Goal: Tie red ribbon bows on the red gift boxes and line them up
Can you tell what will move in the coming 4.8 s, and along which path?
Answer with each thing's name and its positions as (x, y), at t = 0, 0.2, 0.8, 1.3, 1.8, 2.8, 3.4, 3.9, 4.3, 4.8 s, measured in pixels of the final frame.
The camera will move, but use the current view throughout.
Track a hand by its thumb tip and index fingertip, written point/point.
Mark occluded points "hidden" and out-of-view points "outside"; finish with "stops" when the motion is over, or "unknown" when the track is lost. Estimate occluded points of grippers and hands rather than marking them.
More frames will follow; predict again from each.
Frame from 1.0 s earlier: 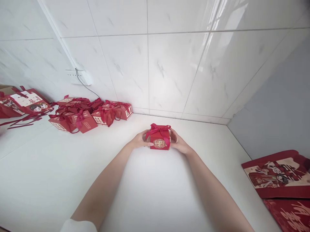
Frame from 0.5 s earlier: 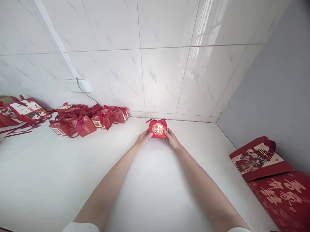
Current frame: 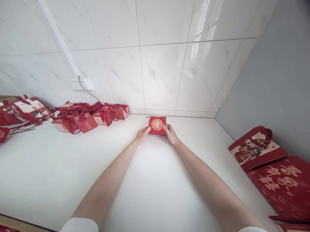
red gift box with ribbon bow and gold rope handles: (157, 126) (160, 124) (154, 130) (155, 128) (156, 126) (159, 127) (159, 129) (169, 140) (170, 143) (164, 144)
left hand: (150, 126)/(153, 129) (148, 125)/(153, 126) (152, 127)/(152, 123) (149, 125)/(152, 122) (149, 125)/(152, 123) (155, 138)/(151, 121) (155, 140)/(154, 126) (160, 132)/(159, 130) (165, 139)/(164, 137) (161, 132)/(159, 134)
right hand: (164, 125)/(163, 124) (166, 123)/(164, 124) (161, 136)/(160, 124) (162, 131)/(160, 125) (163, 128)/(161, 126) (164, 136)/(162, 122) (172, 130)/(165, 124) (170, 119)/(164, 123) (174, 124)/(173, 127) (165, 134)/(165, 137)

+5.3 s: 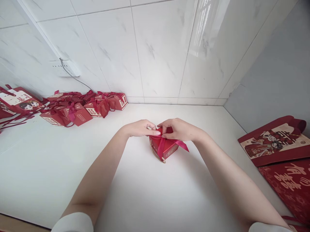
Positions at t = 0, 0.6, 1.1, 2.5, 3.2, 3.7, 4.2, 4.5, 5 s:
red gift box with ribbon bow and gold rope handles: (164, 143) (164, 144) (163, 144) (162, 144) (162, 143) (165, 147) (165, 136) (158, 128) (163, 129)
left hand: (161, 135)/(154, 137) (160, 135)/(158, 137) (159, 136)/(156, 137) (160, 138)/(162, 137) (165, 140)/(162, 139) (157, 140)/(165, 122) (156, 129)/(158, 125) (147, 130)/(151, 121) (158, 141)/(161, 127)
right hand: (166, 136)/(167, 139) (163, 136)/(165, 138) (162, 138)/(166, 139) (165, 157)/(159, 158) (173, 159)/(164, 167) (180, 153)/(176, 147) (176, 141)/(170, 119) (175, 124)/(173, 121) (172, 141)/(165, 123)

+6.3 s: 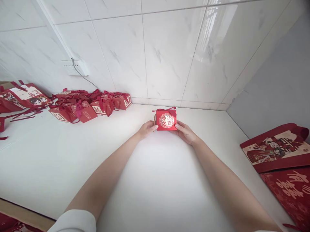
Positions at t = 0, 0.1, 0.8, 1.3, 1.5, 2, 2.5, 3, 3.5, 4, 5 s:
red gift box with ribbon bow and gold rope handles: (166, 120) (166, 119) (165, 118) (167, 119) (167, 122) (165, 119) (165, 118) (164, 119) (162, 121) (165, 120) (160, 116)
left hand: (158, 125)/(157, 129) (157, 125)/(157, 128) (156, 122)/(155, 124) (156, 126)/(158, 119) (158, 129)/(158, 118) (156, 126)/(157, 117) (157, 125)/(156, 117) (157, 125)/(153, 116) (155, 123)/(157, 119) (156, 125)/(155, 119) (156, 125)/(150, 116)
right hand: (176, 124)/(171, 120) (175, 124)/(171, 119) (175, 122)/(171, 118) (176, 126)/(171, 121) (176, 126)/(171, 122) (175, 125)/(172, 120) (174, 123)/(170, 119) (171, 126)/(174, 118) (172, 124)/(170, 116) (175, 124)/(172, 119) (165, 132)/(165, 130)

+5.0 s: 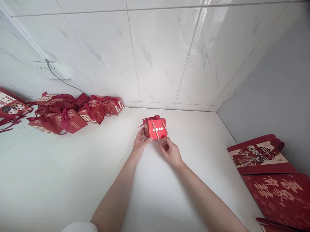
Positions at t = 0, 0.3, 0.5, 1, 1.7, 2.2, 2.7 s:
red gift box with ribbon bow and gold rope handles: (155, 128) (155, 127) (154, 127) (161, 132) (161, 132) (160, 130) (158, 131)
left hand: (151, 138)/(145, 127) (152, 138)/(145, 127) (151, 137)/(145, 127) (151, 137)/(152, 128) (156, 142)/(154, 130) (152, 138)/(151, 129) (151, 137)/(150, 129)
right hand: (161, 145)/(160, 142) (163, 147)/(162, 145) (157, 151)/(155, 149) (169, 138)/(168, 128) (167, 140)/(174, 127) (165, 141)/(171, 128) (167, 139)/(167, 131)

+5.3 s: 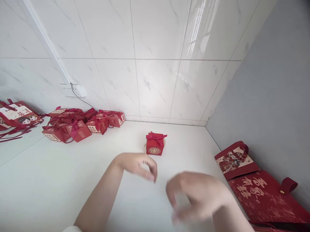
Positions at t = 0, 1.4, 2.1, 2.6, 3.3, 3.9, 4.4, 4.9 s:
red gift box with ribbon bow and gold rope handles: (155, 144) (156, 136) (145, 132) (138, 131) (145, 131) (154, 148) (154, 148) (158, 146)
left hand: (153, 201)/(155, 202) (150, 141)/(152, 139) (137, 137)/(148, 138) (131, 136)/(142, 136) (136, 135)/(148, 138) (145, 142)/(147, 137) (145, 145)/(145, 139) (137, 140)/(137, 142)

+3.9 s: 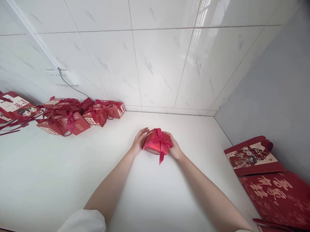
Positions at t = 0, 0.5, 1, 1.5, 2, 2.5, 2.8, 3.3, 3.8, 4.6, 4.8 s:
red gift box with ribbon bow and gold rope handles: (157, 142) (156, 141) (160, 140) (158, 127) (157, 127) (155, 144) (155, 144) (156, 139) (157, 136) (160, 135) (160, 134)
left hand: (147, 135)/(149, 129) (147, 139)/(146, 132) (137, 133)/(138, 135) (122, 118)/(122, 121) (118, 117)/(119, 121) (131, 138)/(130, 131) (146, 156)/(150, 135) (149, 150)/(153, 132) (150, 148)/(150, 121) (152, 148)/(152, 121) (153, 149)/(153, 122)
right hand: (163, 142)/(163, 132) (180, 132)/(173, 127) (186, 129)/(180, 126) (209, 121)/(204, 123) (210, 119)/(201, 122) (182, 139)/(183, 127) (164, 155)/(164, 130) (164, 151)/(161, 131) (168, 153)/(168, 122) (172, 150)/(172, 121) (171, 148)/(172, 120)

